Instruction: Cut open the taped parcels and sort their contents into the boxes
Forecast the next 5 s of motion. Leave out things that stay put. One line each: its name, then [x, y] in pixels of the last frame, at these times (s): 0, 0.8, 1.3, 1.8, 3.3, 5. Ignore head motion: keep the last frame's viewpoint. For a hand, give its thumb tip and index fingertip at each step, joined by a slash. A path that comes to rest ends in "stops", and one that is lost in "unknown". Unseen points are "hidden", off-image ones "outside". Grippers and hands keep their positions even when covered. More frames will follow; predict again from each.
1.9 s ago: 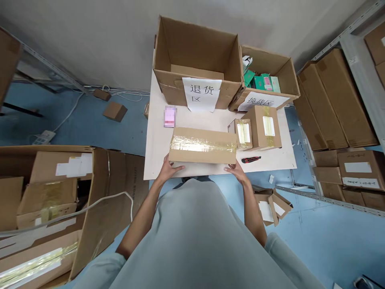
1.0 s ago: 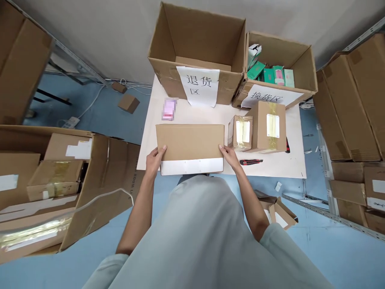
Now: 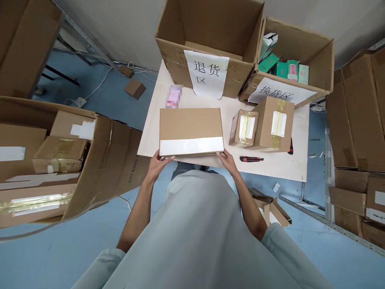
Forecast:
long taped cardboard parcel: [191, 132] [187, 130] [201, 129] [199, 128] [187, 147] [187, 127]
small taped parcel with white label: [245, 128] [245, 128] [245, 128] [245, 128] [245, 128] [262, 123]
medium taped parcel with white label: [275, 124] [275, 124] [275, 124] [275, 124] [275, 124] [292, 121]
left hand: [175, 156]/[168, 149] [156, 136]/[150, 128] [168, 136]/[169, 123] [168, 137]/[166, 122] [148, 140]/[152, 135] [254, 135]/[250, 129]
right hand: [216, 152]/[218, 142] [220, 139]/[224, 132] unknown

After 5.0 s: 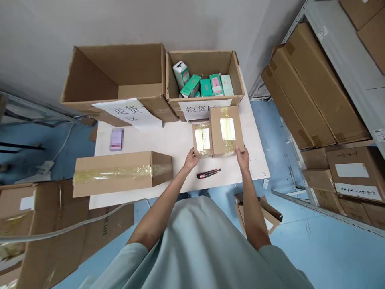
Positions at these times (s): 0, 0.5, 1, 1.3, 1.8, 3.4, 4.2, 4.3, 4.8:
long taped cardboard parcel: [122, 173] [122, 173] [126, 173] [138, 170] [137, 171] [139, 173] [134, 175] stops
red and black utility knife: [208, 173] [208, 174] [187, 181] [164, 181] [94, 178] [119, 178] [168, 162] [171, 162] [179, 164]
left hand: [200, 153]/[198, 147] [185, 170]/[185, 165] [79, 184]/[86, 176] [75, 184]/[73, 168] [78, 197]/[84, 169] [75, 195]/[93, 181] [101, 183]/[92, 178] [105, 182]/[96, 178] [95, 189]/[95, 179]
right hand: [237, 145]/[239, 143] [209, 169]/[208, 178] [187, 176]/[191, 183] [162, 179]/[177, 180] [105, 184]/[115, 177] [128, 178]/[134, 171] [174, 163]/[177, 160] [175, 164]/[177, 161] [180, 168]/[180, 166]

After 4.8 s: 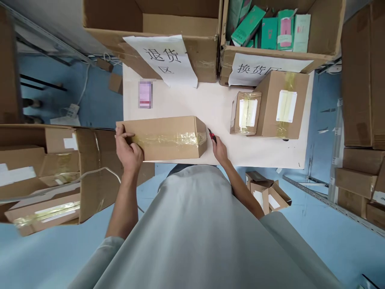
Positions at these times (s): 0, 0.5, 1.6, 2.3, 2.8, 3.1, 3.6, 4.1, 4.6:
long taped cardboard parcel: [164, 139] [161, 135] [156, 140] [157, 141] [158, 138] [159, 137] [160, 138] [160, 141] [158, 142]
red and black utility knife: [212, 136] [213, 141] [152, 163] [140, 154] [140, 155] [145, 161] [151, 161] [157, 163] [153, 176]
left hand: [135, 146]/[134, 136] [122, 139]/[120, 131] [138, 137]/[146, 123] [142, 136]/[148, 123] [142, 134]/[149, 121] [141, 133]/[148, 121] [140, 134]/[148, 121] [138, 139]/[150, 124] [137, 141]/[149, 126]
right hand: [213, 141]/[211, 137] [211, 139]/[210, 139] [144, 170]/[158, 153] [142, 176]/[145, 149] [145, 181]/[145, 151] [147, 189]/[149, 158] [155, 183]/[152, 156] [164, 181]/[159, 159] [156, 200]/[159, 173]

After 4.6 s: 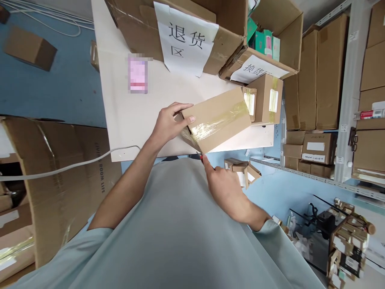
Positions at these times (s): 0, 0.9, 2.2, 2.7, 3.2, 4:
long taped cardboard parcel: [215, 120] [216, 118] [211, 121] [226, 117] [224, 118] [218, 119]
red and black utility knife: [202, 157] [201, 147] [251, 125] [253, 128] [249, 127] [249, 126]
left hand: [199, 120]/[196, 108] [199, 116]/[196, 106] [189, 104]/[175, 93] [246, 119]/[242, 115] [245, 119]/[241, 115] [243, 120]/[242, 116]
right hand: [215, 173]/[204, 153] [210, 162]/[202, 142] [252, 128]/[246, 126] [255, 131]/[249, 124] [252, 133]/[247, 120] [253, 138]/[249, 123]

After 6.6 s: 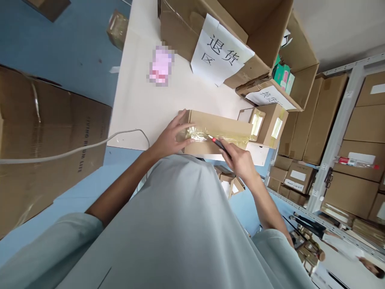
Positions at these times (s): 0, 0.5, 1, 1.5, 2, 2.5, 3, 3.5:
long taped cardboard parcel: [215, 134] [213, 132] [214, 133] [215, 132] [212, 129] [210, 125] stops
red and black utility knife: [220, 144] [201, 140] [203, 139] [245, 142] [248, 139] [247, 138] [250, 143] [248, 136]
left hand: [196, 141]/[196, 124] [193, 139]/[195, 126] [194, 138]/[195, 124] [196, 136]/[189, 120] [203, 130]/[187, 116] [200, 124]/[187, 115] stops
right hand: [222, 150]/[219, 138] [219, 149]/[202, 137] [222, 149]/[207, 135] [258, 150]/[248, 140] [259, 147]/[249, 137] [258, 145]/[249, 137] [256, 146]/[250, 139] [258, 145]/[248, 135]

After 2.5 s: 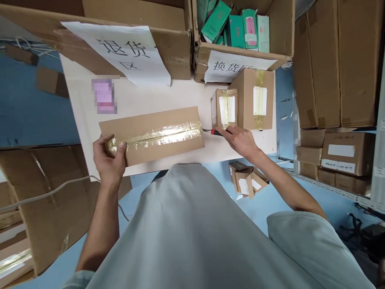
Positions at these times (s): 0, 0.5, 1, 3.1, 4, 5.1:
long taped cardboard parcel: [154, 136] [154, 137] [154, 137] [168, 132] [153, 135] [155, 137]
red and black utility knife: [215, 132] [215, 138] [207, 131] [206, 130] [125, 163] [134, 165]
left hand: [128, 143]/[113, 138] [126, 143]/[112, 139] [128, 145]/[114, 140] [148, 151]/[147, 143] [125, 128]/[131, 117] [124, 129]/[131, 118]
right hand: [231, 135]/[219, 129] [222, 140]/[216, 133] [224, 137]/[209, 129] [204, 135]/[205, 125] [121, 173]/[126, 151] [140, 194]/[138, 165]

